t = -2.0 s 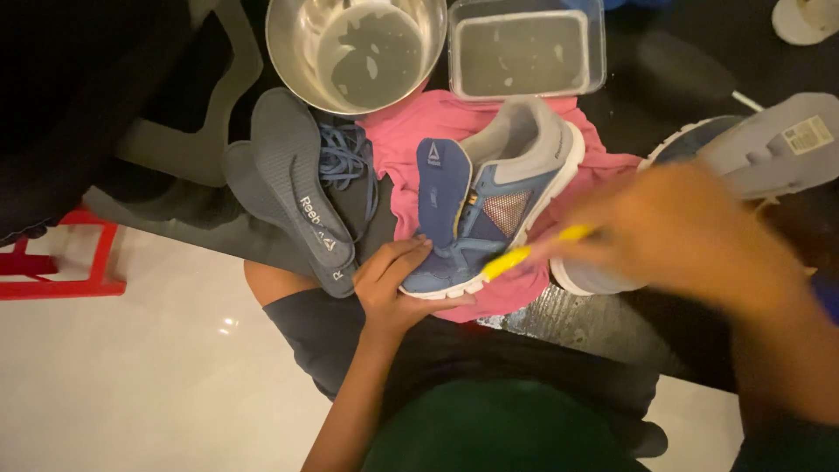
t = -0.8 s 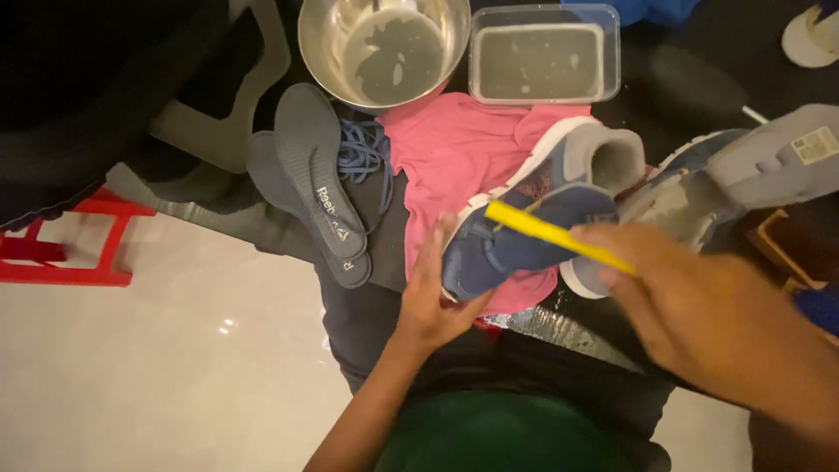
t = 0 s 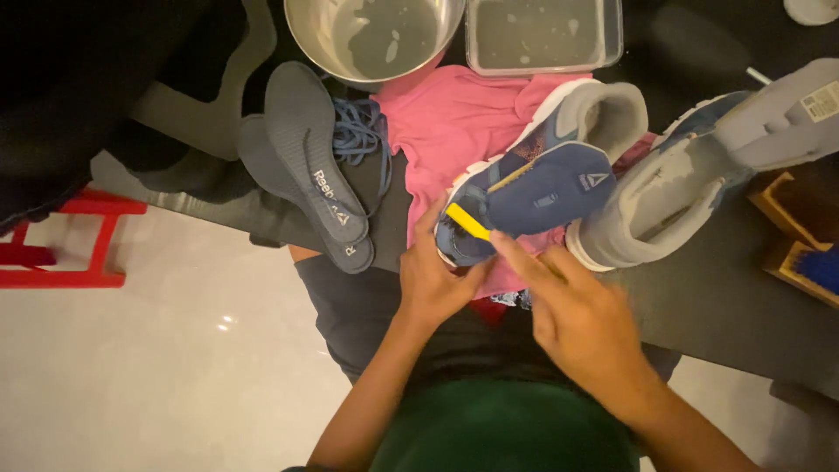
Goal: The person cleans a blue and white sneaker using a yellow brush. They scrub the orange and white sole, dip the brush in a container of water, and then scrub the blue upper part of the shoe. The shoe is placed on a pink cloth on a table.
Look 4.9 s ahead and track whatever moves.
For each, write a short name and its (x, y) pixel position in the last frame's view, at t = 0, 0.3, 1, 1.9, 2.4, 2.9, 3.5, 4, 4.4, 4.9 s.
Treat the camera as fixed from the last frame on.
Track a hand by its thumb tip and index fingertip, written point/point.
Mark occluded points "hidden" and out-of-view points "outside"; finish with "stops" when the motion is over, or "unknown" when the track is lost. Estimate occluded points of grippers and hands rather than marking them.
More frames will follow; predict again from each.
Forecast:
yellow brush: (498, 241) (509, 240) (509, 265) (514, 270) (478, 272) (535, 239) (524, 235) (553, 183) (540, 208) (630, 51)
blue and white sneaker: (544, 177) (538, 176) (529, 175) (516, 168) (508, 159) (502, 155) (490, 151) (496, 153) (496, 156) (521, 195)
left hand: (487, 260)/(442, 197) (481, 259)/(437, 196) (470, 256)/(442, 202) (474, 248)/(429, 184) (470, 241)/(414, 167) (465, 244)/(417, 176) (453, 242)/(411, 173) (463, 243)/(414, 174) (467, 244)/(416, 175) (471, 252)/(420, 213)
right hand: (551, 288)/(501, 238) (555, 280)/(498, 236) (548, 307)/(497, 259) (518, 291)/(509, 268) (486, 278)/(482, 265) (541, 242)/(544, 231) (509, 248)/(522, 226) (531, 197)/(559, 174) (522, 230)/(530, 210) (649, 106)/(673, 64)

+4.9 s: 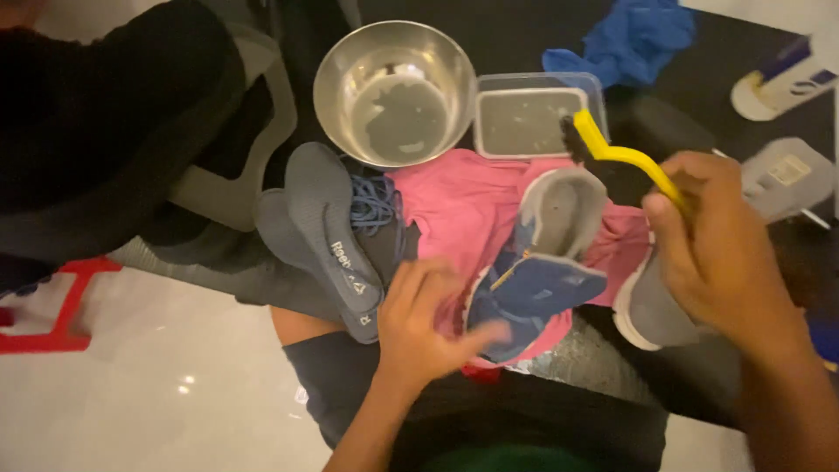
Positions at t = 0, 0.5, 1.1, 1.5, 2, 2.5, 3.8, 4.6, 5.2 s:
yellow brush: (636, 157) (445, 102) (472, 84) (615, 96) (612, 107) (623, 126) (611, 192) (588, 261) (615, 232)
blue and white sneaker: (540, 269) (540, 269) (540, 269) (540, 269) (540, 269) (542, 254) (500, 231) (512, 242) (514, 251)
left hand: (512, 332)/(456, 291) (449, 206)/(454, 180) (511, 177)/(522, 150) (525, 187)/(523, 155) (517, 179)/(524, 157) (588, 340)/(558, 286) (528, 315)/(478, 245) (528, 322)/(492, 249) (529, 334)/(501, 256)
right hand: (656, 203)/(673, 170) (468, 107)/(443, 95) (500, 81)/(473, 76) (641, 99)/(633, 86) (637, 107)/(637, 99) (661, 138)/(655, 132) (572, 218)/(612, 202) (564, 269)/(602, 244) (585, 256)/(612, 232)

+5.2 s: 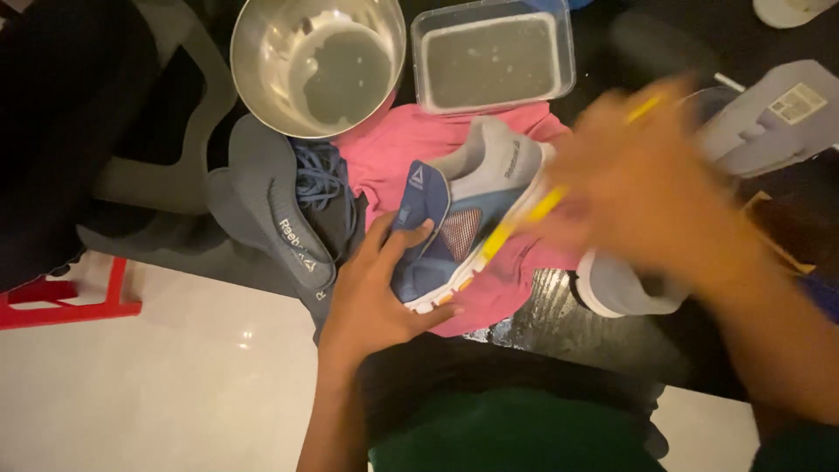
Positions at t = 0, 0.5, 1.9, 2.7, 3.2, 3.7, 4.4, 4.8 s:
yellow brush: (556, 195) (604, 172) (546, 284) (555, 308) (557, 312) (599, 266) (561, 219) (584, 199)
blue and white sneaker: (465, 216) (475, 227) (485, 260) (498, 257) (504, 250) (501, 251) (487, 236) (496, 243)
left hand: (462, 309)/(432, 228) (458, 317)/(435, 235) (476, 260)/(437, 240) (477, 277)/(499, 272) (479, 241)/(480, 232) (522, 307)/(504, 254) (468, 248)/(455, 225) (501, 251)/(485, 224)
right hand: (518, 226)/(557, 193) (544, 190)/(607, 169) (524, 278)/(532, 246) (562, 269)/(541, 292) (533, 290)/(533, 273) (572, 240)/(583, 228) (535, 226)/(598, 214) (563, 215)/(615, 195)

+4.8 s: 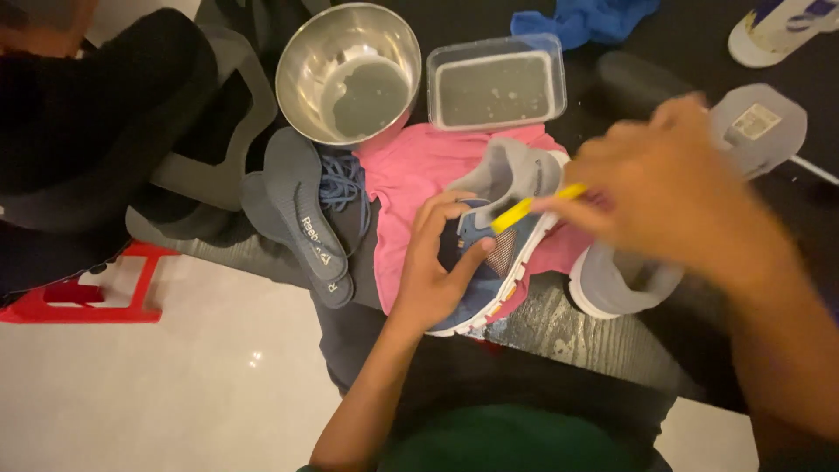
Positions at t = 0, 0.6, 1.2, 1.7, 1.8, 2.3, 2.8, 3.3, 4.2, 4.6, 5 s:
yellow brush: (564, 195) (554, 224) (620, 182) (563, 215) (588, 180) (577, 198) (580, 199) (640, 184) (613, 171) (633, 85) (512, 106)
blue and white sneaker: (490, 239) (504, 253) (492, 234) (489, 229) (492, 231) (494, 232) (505, 248) (491, 246) (462, 267) (454, 252) (444, 247)
left hand: (491, 238)/(478, 214) (516, 253)/(507, 225) (485, 219)/(491, 190) (520, 270)/(502, 182) (518, 270)/(499, 185) (513, 271)/(494, 190) (518, 290)/(510, 218) (494, 304)/(451, 256) (452, 320)/(416, 321) (460, 284)/(464, 279) (430, 239)/(406, 186)
right hand: (545, 208)/(591, 194) (548, 232)/(568, 216) (593, 202)/(624, 181) (554, 227)/(585, 205) (569, 203)/(602, 185) (550, 220)/(580, 205) (560, 218)/(591, 196) (617, 208)/(675, 216) (595, 199)/(620, 181) (670, 124)/(660, 89) (544, 122)/(536, 97)

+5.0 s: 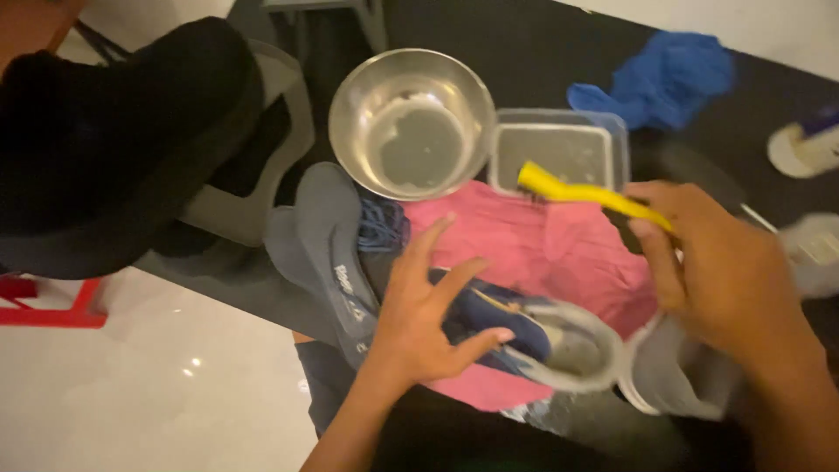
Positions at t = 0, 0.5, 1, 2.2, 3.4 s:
yellow brush: (606, 198) (469, 137) (597, 152) (727, 280) (554, 349)
blue and white sneaker: (511, 330) (511, 330) (513, 317) (515, 325) (473, 379)
left hand: (512, 330)/(489, 266) (473, 262)/(464, 243) (502, 289)/(525, 263) (609, 389)/(579, 374) (399, 439)/(401, 388)
right hand: (643, 223)/(633, 194) (529, 150)/(499, 133) (637, 168)/(627, 157) (774, 285)/(757, 277) (529, 357)/(570, 347)

